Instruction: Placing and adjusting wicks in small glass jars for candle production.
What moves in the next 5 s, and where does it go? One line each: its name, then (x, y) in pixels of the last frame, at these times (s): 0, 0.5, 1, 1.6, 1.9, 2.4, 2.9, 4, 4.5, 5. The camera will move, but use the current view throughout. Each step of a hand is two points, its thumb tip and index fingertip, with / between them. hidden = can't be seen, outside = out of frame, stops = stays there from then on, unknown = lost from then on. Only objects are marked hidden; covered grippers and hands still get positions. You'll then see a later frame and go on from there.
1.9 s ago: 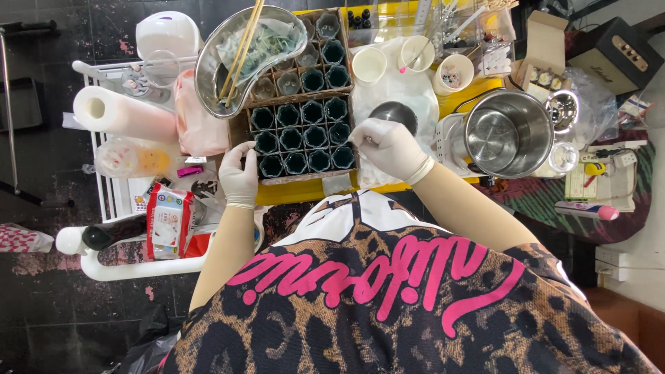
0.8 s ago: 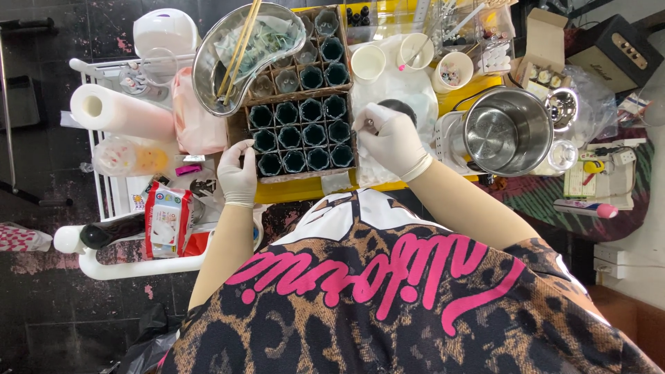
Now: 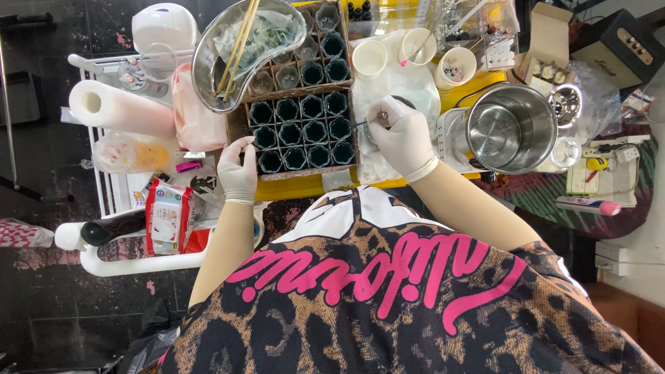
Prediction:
thin metal wick tool: (370, 121) (369, 128) (366, 120) (365, 110) (362, 110) (349, 102) (340, 119) (357, 128) (376, 155) (375, 150)
right hand: (370, 124)/(370, 119) (368, 130)/(368, 126) (368, 121)/(367, 114) (361, 113)/(362, 108) (355, 116)/(355, 113) (339, 104)/(343, 101) (337, 122)/(335, 121) (349, 133)/(348, 129) (366, 156)/(365, 153) (369, 151)/(368, 147)

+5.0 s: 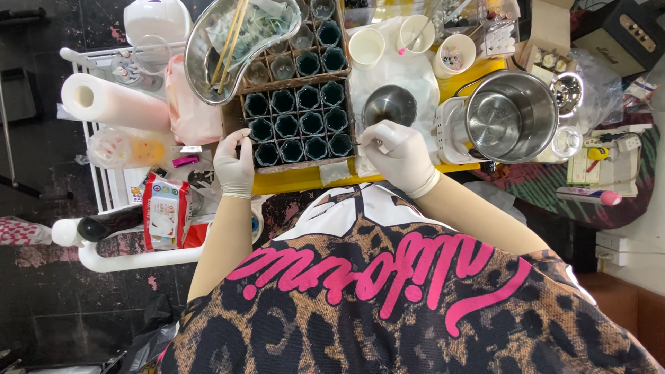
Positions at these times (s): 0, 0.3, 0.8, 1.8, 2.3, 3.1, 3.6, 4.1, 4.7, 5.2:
thin metal wick tool: (372, 143) (372, 147) (369, 153) (352, 141) (339, 150) (334, 147) (346, 146) (359, 149) (341, 127) (312, 140)
right hand: (366, 145)/(365, 140) (364, 147)/(363, 144) (360, 154)/(359, 151) (344, 144)/(342, 141) (334, 156)/(333, 152) (328, 151)/(327, 148) (341, 151)/(340, 150) (351, 154)/(351, 153) (331, 134)/(333, 130) (310, 145)/(312, 144)

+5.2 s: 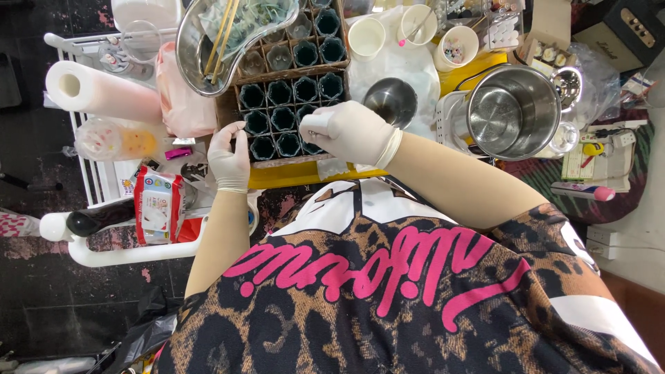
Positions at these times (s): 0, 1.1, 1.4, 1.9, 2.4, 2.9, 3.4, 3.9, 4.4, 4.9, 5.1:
thin metal wick tool: (313, 133) (319, 134) (334, 118) (314, 127) (327, 129) (348, 127) (366, 130) (373, 120) (382, 112) (346, 88) (348, 84)
right hand: (311, 138)/(313, 137) (317, 140)/(320, 138) (327, 124)/(328, 121) (312, 135)/(314, 132) (324, 137)/(324, 134) (342, 135)/(343, 134) (356, 139)/(355, 137) (363, 130)/(364, 128) (369, 117)/(368, 115) (332, 98)/(334, 93) (335, 92)/(335, 88)

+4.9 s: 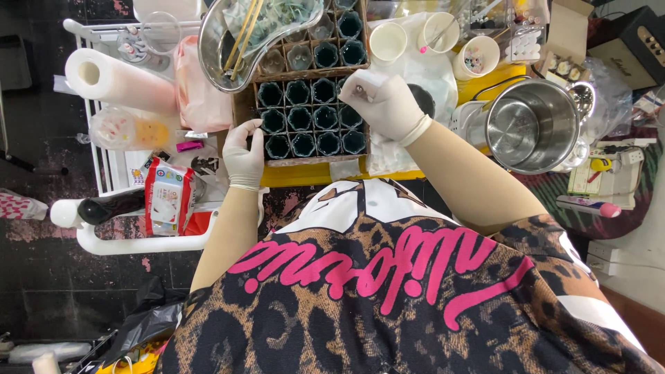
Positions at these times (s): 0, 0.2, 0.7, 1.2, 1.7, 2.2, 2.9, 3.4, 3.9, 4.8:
thin metal wick tool: (359, 90) (361, 86) (362, 85) (360, 94) (361, 105) (349, 118) (351, 131) (347, 131) (333, 129) (317, 101)
right hand: (344, 99)/(346, 95) (347, 94)/(348, 91) (349, 92)/(351, 90) (345, 102)/(347, 100) (347, 108)/(348, 105) (337, 120)/(336, 116) (339, 132)/(337, 128) (335, 131)/(333, 128) (329, 133)/(325, 130) (310, 112)/(312, 107)

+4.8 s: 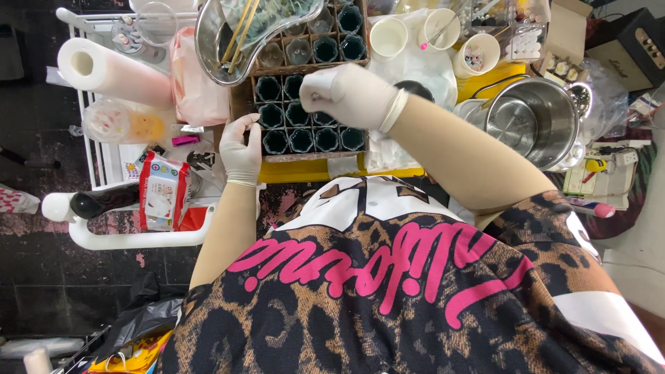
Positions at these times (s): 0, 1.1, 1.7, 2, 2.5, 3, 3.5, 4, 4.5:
thin metal wick tool: (317, 98) (322, 61) (340, 64) (347, 61) (351, 71) (360, 80) (330, 66) (308, 79) (304, 95)
right hand: (310, 108)/(311, 104) (318, 73)/(319, 71) (327, 78)/(337, 73) (336, 73)/(342, 70) (334, 84)/(347, 79) (342, 88)/(355, 87) (316, 74)/(329, 69) (299, 86)/(305, 80) (300, 104)/(303, 98)

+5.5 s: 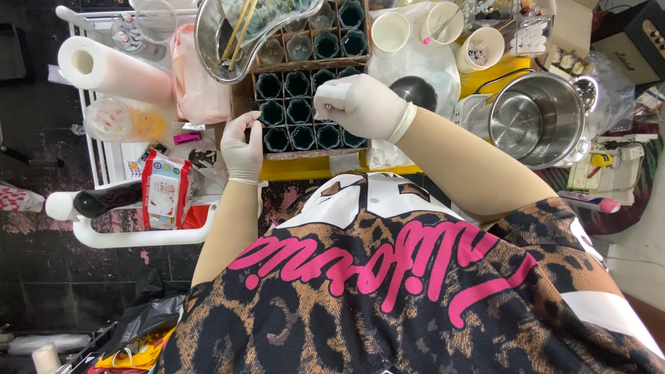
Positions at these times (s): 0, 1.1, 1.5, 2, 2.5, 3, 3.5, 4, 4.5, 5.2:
thin metal wick tool: (329, 107) (350, 86) (351, 83) (356, 73) (377, 105) (365, 116) (364, 120) (355, 129) (347, 128) (332, 143)
right hand: (325, 115)/(326, 112) (336, 96)/(342, 94) (340, 93)/(343, 89) (343, 83)/(347, 79) (359, 111)/(367, 110) (348, 122)/(356, 120) (347, 123)/(356, 123) (340, 132)/(347, 130) (334, 132)/(339, 130) (329, 149)/(329, 146)

